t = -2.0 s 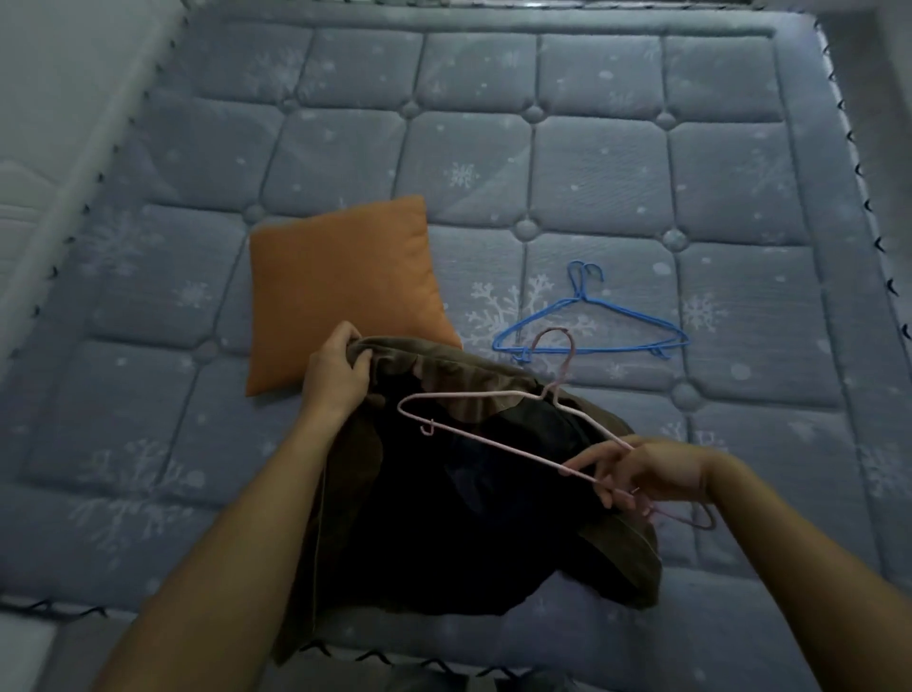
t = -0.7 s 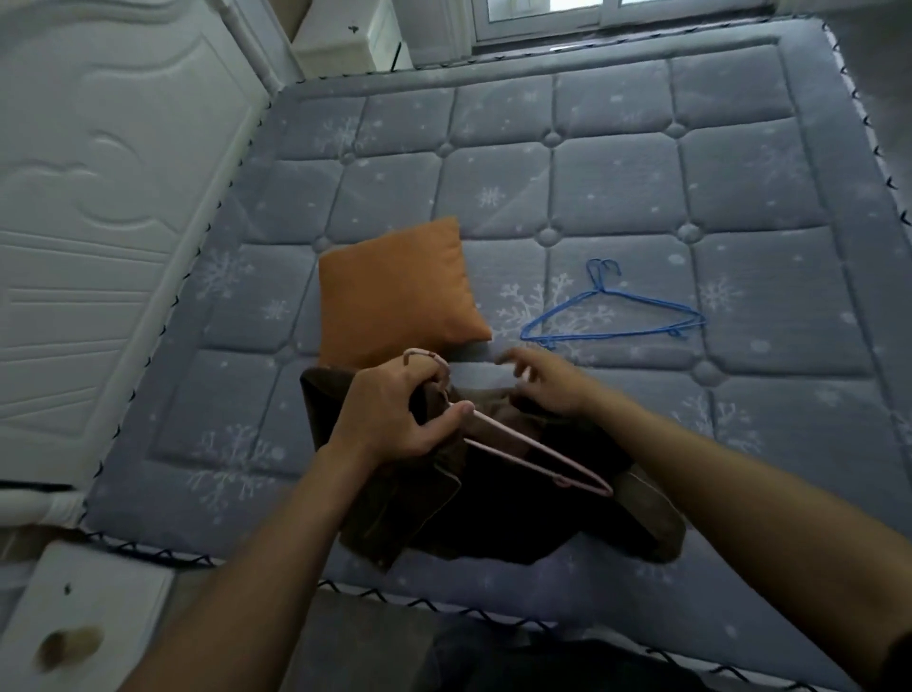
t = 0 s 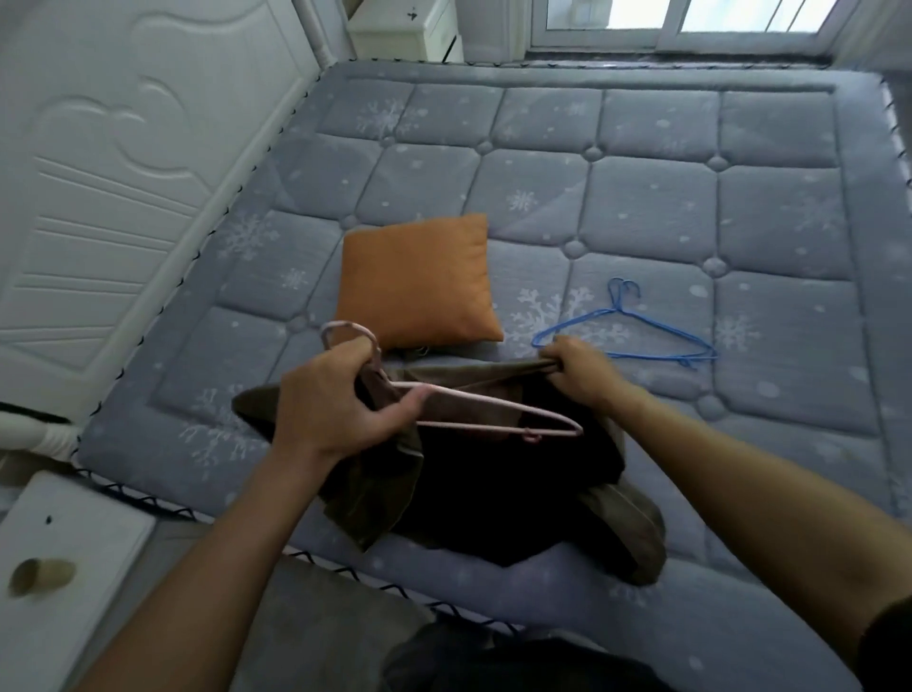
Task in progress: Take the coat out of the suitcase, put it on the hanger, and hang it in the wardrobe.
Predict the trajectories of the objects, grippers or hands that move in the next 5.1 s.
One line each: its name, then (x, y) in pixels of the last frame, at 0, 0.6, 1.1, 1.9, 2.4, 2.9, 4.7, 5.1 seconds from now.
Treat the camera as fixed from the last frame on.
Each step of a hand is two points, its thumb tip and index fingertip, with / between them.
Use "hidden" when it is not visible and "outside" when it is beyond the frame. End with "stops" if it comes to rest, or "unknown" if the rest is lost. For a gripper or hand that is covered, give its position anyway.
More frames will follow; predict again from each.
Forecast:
brown leather jacket: (477, 471) (463, 404) (429, 353) (376, 352) (389, 328) (280, 276) hidden hidden
pink hanger: (406, 399) (331, 321) (246, 211) outside outside outside hidden hidden
left hand: (425, 389)/(368, 383) (363, 286)/(304, 321) (320, 183)/(292, 250) (197, 21)/(136, 65) outside/(34, 23) outside unknown
right hand: (552, 375)/(553, 378) (514, 201)/(518, 224) (402, 54)/(439, 134) (266, 213)/(373, 202) (404, 91)/(442, 141) outside/(298, 18) unknown

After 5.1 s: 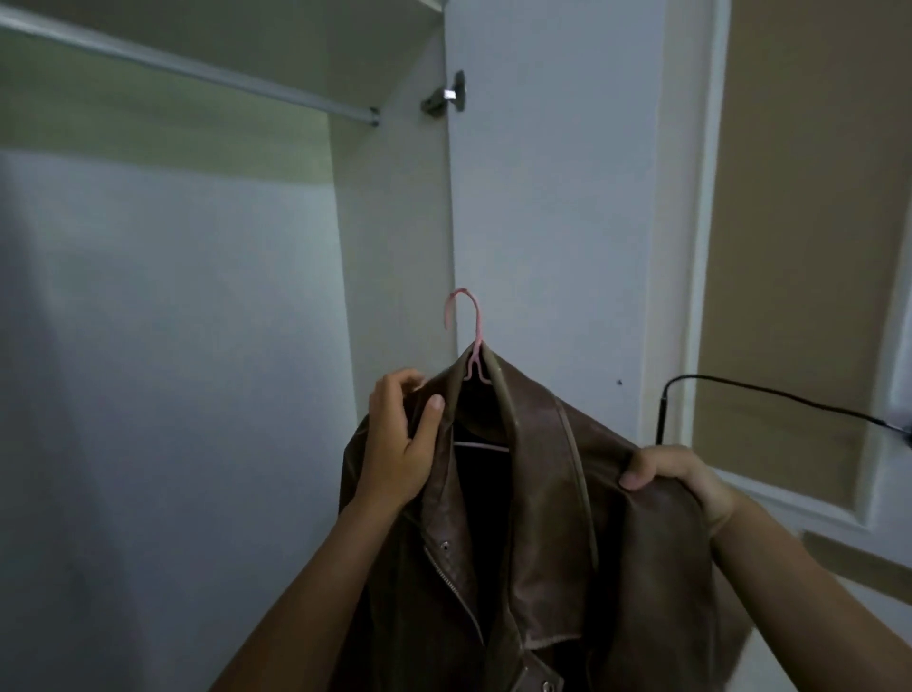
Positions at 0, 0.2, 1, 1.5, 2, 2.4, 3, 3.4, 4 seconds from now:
brown leather jacket: (527, 549) (509, 472) (412, 289) (366, 228) (360, 254) (366, 280) (409, 300) (409, 300) hidden
pink hanger: (477, 378) (459, 330) (375, 189) (340, 108) (334, 137) (338, 140) (374, 129) (374, 129) hidden
left hand: (438, 398)/(427, 381) (448, 389)/(429, 353) (371, 244)/(366, 234) (364, 187)/(342, 166) (358, 206)/(337, 194) (358, 217)/(340, 204) (325, 238)/(318, 231) (159, 241)/(159, 249) unknown
right hand: (601, 470)/(557, 500) (581, 415)/(537, 423) (437, 233)/(415, 240) (383, 155)/(364, 164) (367, 172)/(356, 180) (379, 167)/(371, 186) (423, 171)/(399, 190) (333, 197)/(296, 212) outside

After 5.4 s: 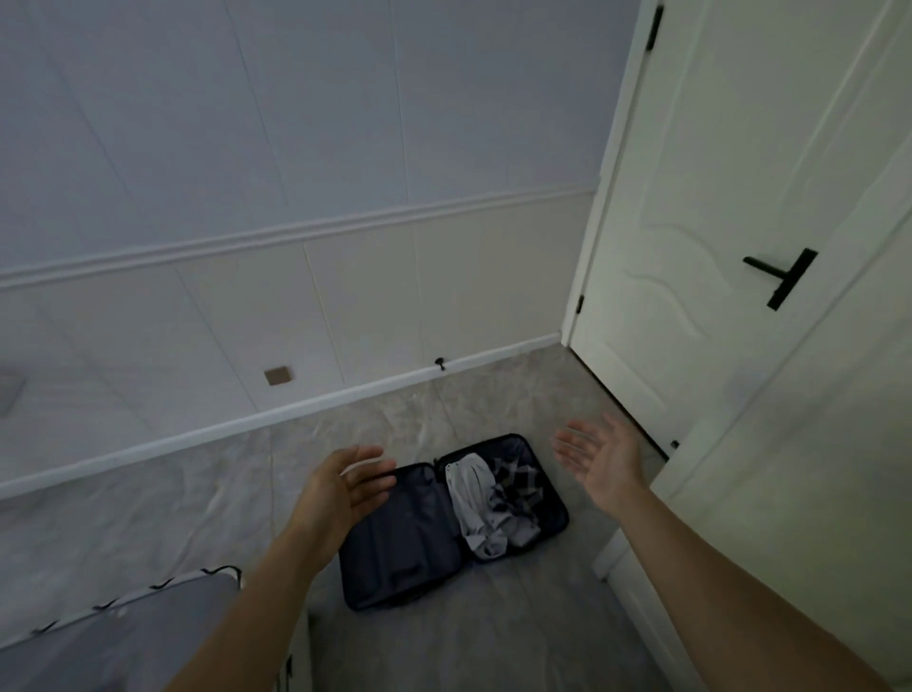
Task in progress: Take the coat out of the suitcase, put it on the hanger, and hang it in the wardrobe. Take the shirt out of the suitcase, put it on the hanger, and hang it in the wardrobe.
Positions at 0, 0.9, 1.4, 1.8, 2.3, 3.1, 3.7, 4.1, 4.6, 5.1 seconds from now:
light grey shirt: (482, 507) (482, 507) (482, 507) (482, 507) (472, 501) (473, 450) (406, 360) (348, 372) (157, 535) outside
left hand: (361, 451)/(383, 455) (420, 431)/(429, 437) (439, 455)/(443, 456) (458, 458)/(450, 462) (471, 471)/(460, 459) (462, 431)/(464, 426) (402, 320)/(398, 319) (285, 364)/(298, 363) outside/(167, 686) outside
right hand: (599, 415)/(565, 430) (550, 427)/(533, 445) (517, 438)/(507, 453) (517, 482)/(508, 498) (515, 510)/(509, 522) (474, 452)/(491, 428) (409, 372)/(411, 362) (344, 355)/(344, 353) (129, 495)/(147, 490) outside

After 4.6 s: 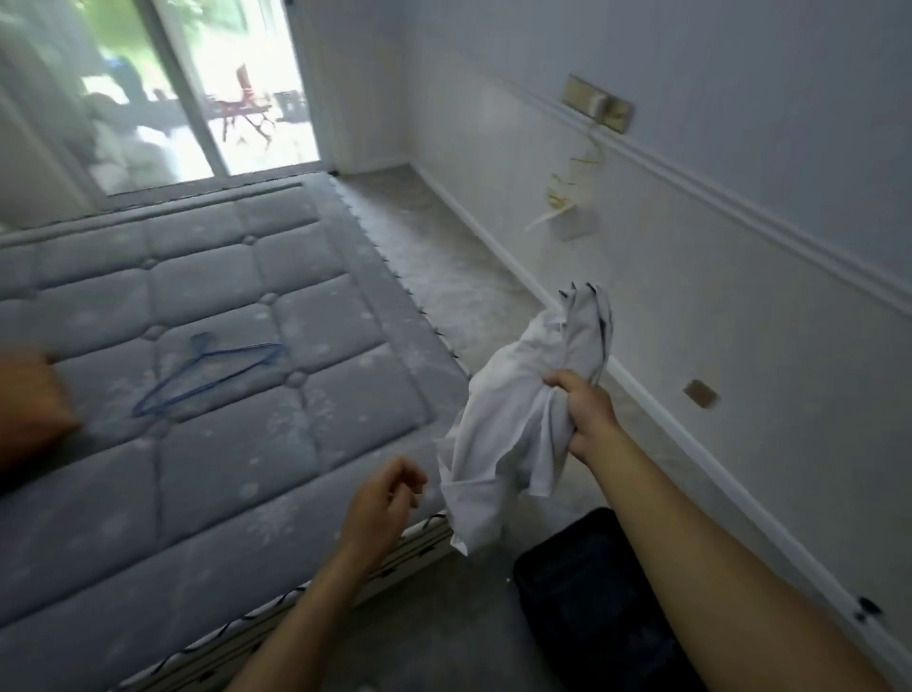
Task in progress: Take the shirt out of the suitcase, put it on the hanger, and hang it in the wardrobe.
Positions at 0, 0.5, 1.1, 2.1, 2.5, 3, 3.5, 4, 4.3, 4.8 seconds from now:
light grey shirt: (516, 414) (283, 417) (130, 440) (107, 445) (84, 459) outside outside outside (93, 475) (186, 499)
left hand: (400, 493)/(422, 487) (191, 481)/(195, 494) outside outside outside outside outside outside outside (39, 438)/(33, 440)
right hand: (538, 379)/(546, 384) (304, 367)/(308, 379) (176, 407)/(202, 417) outside outside outside outside (19, 254)/(26, 255) (171, 337)/(169, 342) (247, 386)/(248, 387)

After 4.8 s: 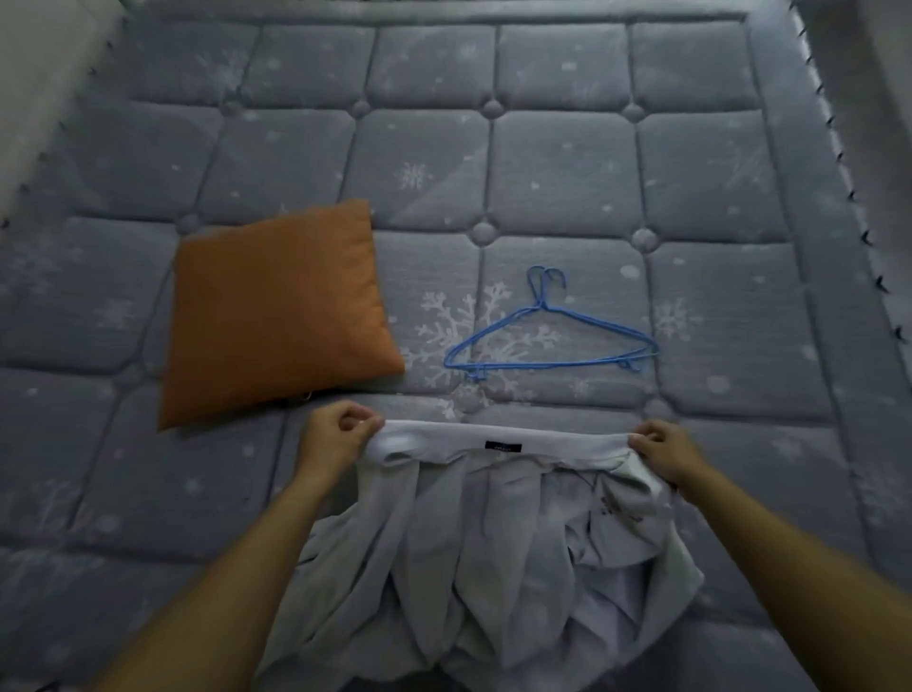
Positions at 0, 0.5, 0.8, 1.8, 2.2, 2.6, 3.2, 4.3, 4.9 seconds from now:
light grey shirt: (492, 549) (494, 529) (494, 529) (494, 529) (494, 529) (475, 546) (454, 544) hidden hidden
blue hanger: (549, 337) (549, 337) (555, 337) (594, 324) (547, 341) (517, 395) (515, 472) (183, 505) hidden
left hand: (378, 425)/(373, 427) (446, 362)/(438, 359) (456, 362)/(454, 364) (520, 416)/(520, 402) (437, 394)/(443, 385) (410, 418)/(402, 405) (398, 387)/(378, 390) unknown
right hand: (629, 445)/(631, 449) (575, 381)/(556, 393) (594, 370)/(565, 383) (539, 344)/(585, 356) (530, 372)/(525, 366) (525, 447)/(504, 439) (562, 521)/(543, 535) (244, 668)/(251, 568) unknown

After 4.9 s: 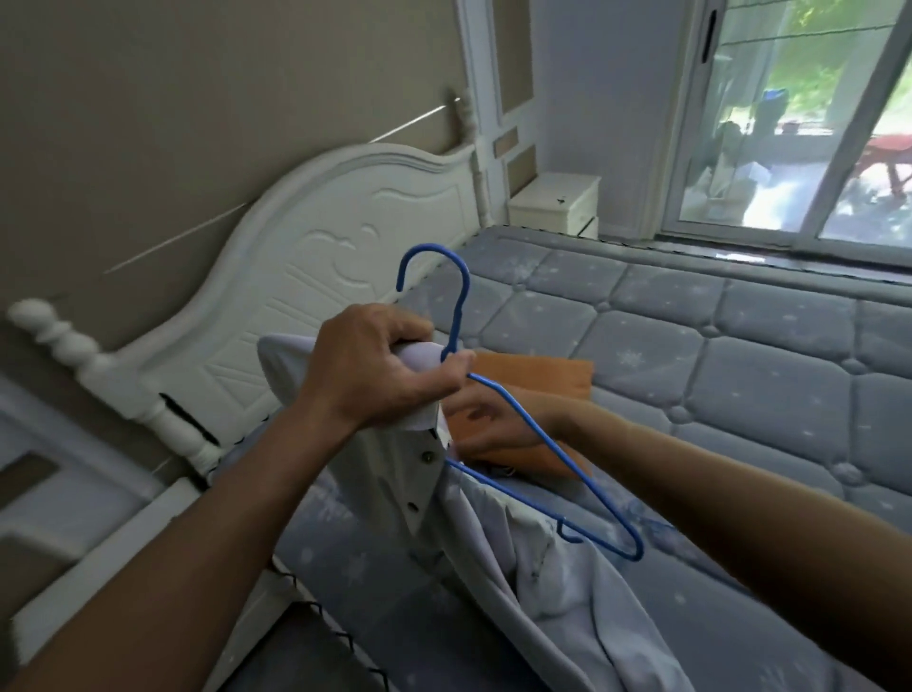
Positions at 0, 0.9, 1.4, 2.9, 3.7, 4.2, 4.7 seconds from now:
light grey shirt: (477, 542) outside outside outside outside hidden hidden
blue hanger: (459, 417) outside outside outside hidden hidden hidden
left hand: (466, 351)/(404, 372) outside outside outside unknown
right hand: (448, 450)/(430, 433) (331, 464)/(341, 458) (160, 471)/(188, 485) outside outside unknown

